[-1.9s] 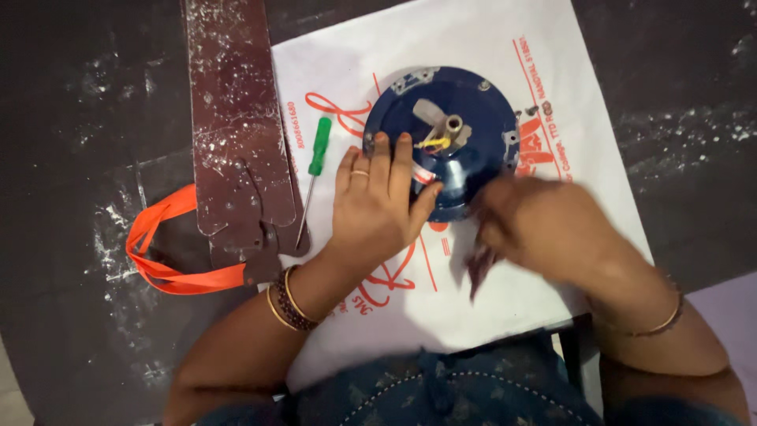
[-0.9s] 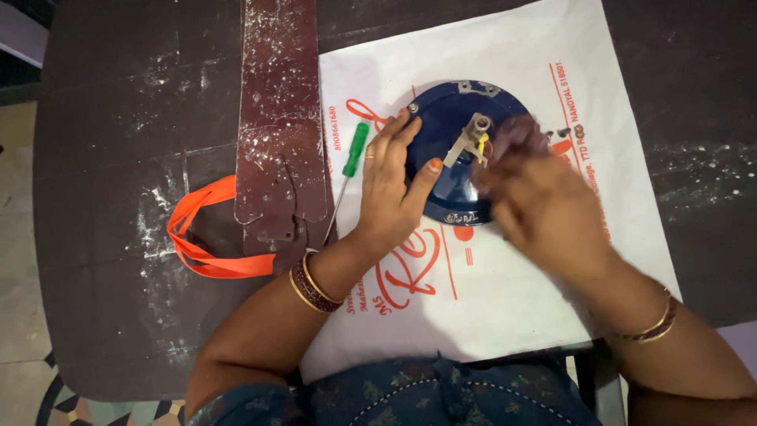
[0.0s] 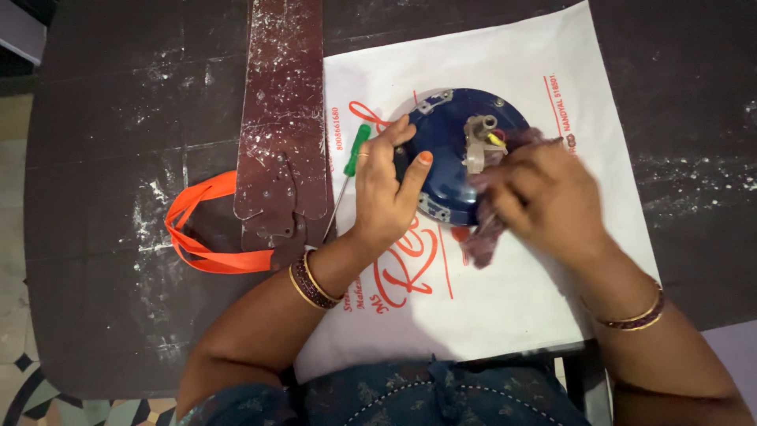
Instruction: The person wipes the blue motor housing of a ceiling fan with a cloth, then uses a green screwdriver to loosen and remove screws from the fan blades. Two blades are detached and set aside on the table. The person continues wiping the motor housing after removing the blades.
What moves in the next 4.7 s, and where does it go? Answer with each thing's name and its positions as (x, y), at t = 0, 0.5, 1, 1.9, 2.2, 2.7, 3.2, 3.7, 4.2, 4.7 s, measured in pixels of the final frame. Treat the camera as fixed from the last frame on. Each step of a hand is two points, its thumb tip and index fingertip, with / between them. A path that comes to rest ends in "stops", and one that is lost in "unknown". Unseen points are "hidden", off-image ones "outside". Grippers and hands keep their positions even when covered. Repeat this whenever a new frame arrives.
maroon wiping cloth: (494, 189) (488, 195) (494, 184) (527, 214) (471, 200) (488, 177) (495, 228) (456, 226) (462, 233) (408, 172)
left hand: (426, 159)/(401, 124) (429, 161)/(408, 120) (433, 157)/(406, 115) (436, 161)/(407, 114) (435, 158)/(401, 113) (438, 162)/(395, 115) (437, 160)/(394, 111) (425, 154)/(394, 109) (382, 144)/(382, 100) (390, 149)/(395, 96)
right hand: (493, 191)/(485, 180) (491, 204)/(482, 192) (488, 223)/(467, 194) (529, 204)/(533, 197) (470, 243)/(466, 220) (475, 235)/(458, 216) (500, 236)/(489, 228) (469, 245)/(455, 229) (462, 241)/(448, 226) (422, 228)/(403, 190)

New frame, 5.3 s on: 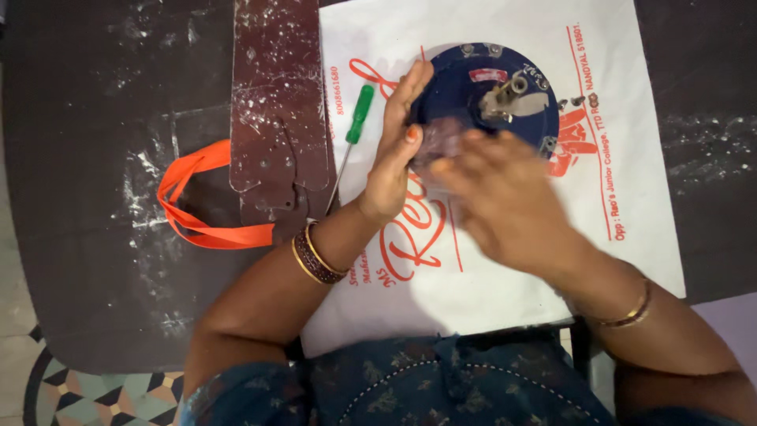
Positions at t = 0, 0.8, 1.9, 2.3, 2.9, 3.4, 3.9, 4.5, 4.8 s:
maroon wiping cloth: (441, 143) (473, 155) (539, 129) (569, 117) (634, 141) (507, 174) (520, 156) (639, 91) (602, 29)
left hand: (412, 127)/(416, 70) (454, 166)/(451, 144) (476, 182)/(463, 102) (474, 182)/(464, 110) (478, 177)/(468, 104) (468, 179)/(475, 106) (480, 182)/(469, 107) (484, 175)/(470, 104) (484, 174)/(470, 104)
right hand: (473, 207)/(452, 173) (485, 209)/(467, 171) (597, 197)/(589, 172) (587, 176)/(580, 150) (647, 168)/(651, 143) (543, 208)/(532, 157) (548, 144)/(533, 101) (591, 141)/(600, 102) (582, 96)/(600, 55)

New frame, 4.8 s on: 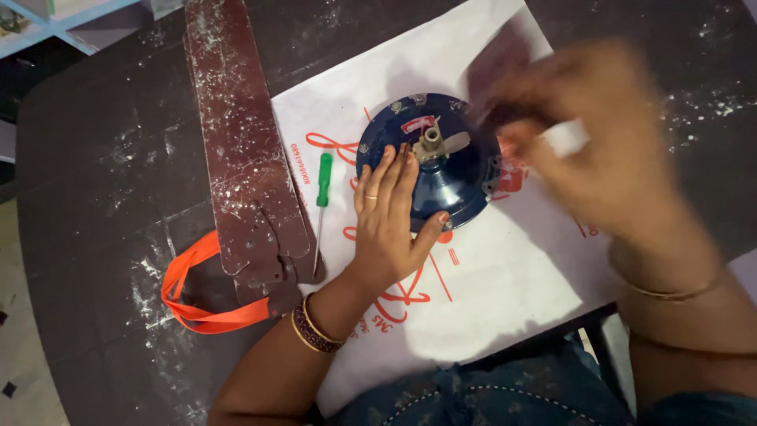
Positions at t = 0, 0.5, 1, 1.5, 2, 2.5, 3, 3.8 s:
maroon wiping cloth: (499, 80) (462, 118) (442, 126) (474, 146) (577, 142) (494, 125) (429, 216) (417, 199)
left hand: (444, 216)/(408, 158) (445, 218)/(412, 158) (447, 220)/(419, 170) (447, 218)/(415, 157) (426, 198)/(421, 155) (427, 212)/(400, 147) (417, 218)/(407, 146) (371, 223)/(376, 141)
right hand: (504, 142)/(506, 105) (482, 150)/(483, 136) (459, 189)/(422, 174) (502, 181)/(486, 156) (630, 128)/(622, 126) (467, 181)/(471, 117) (443, 263)/(429, 228) (404, 246)/(387, 203)

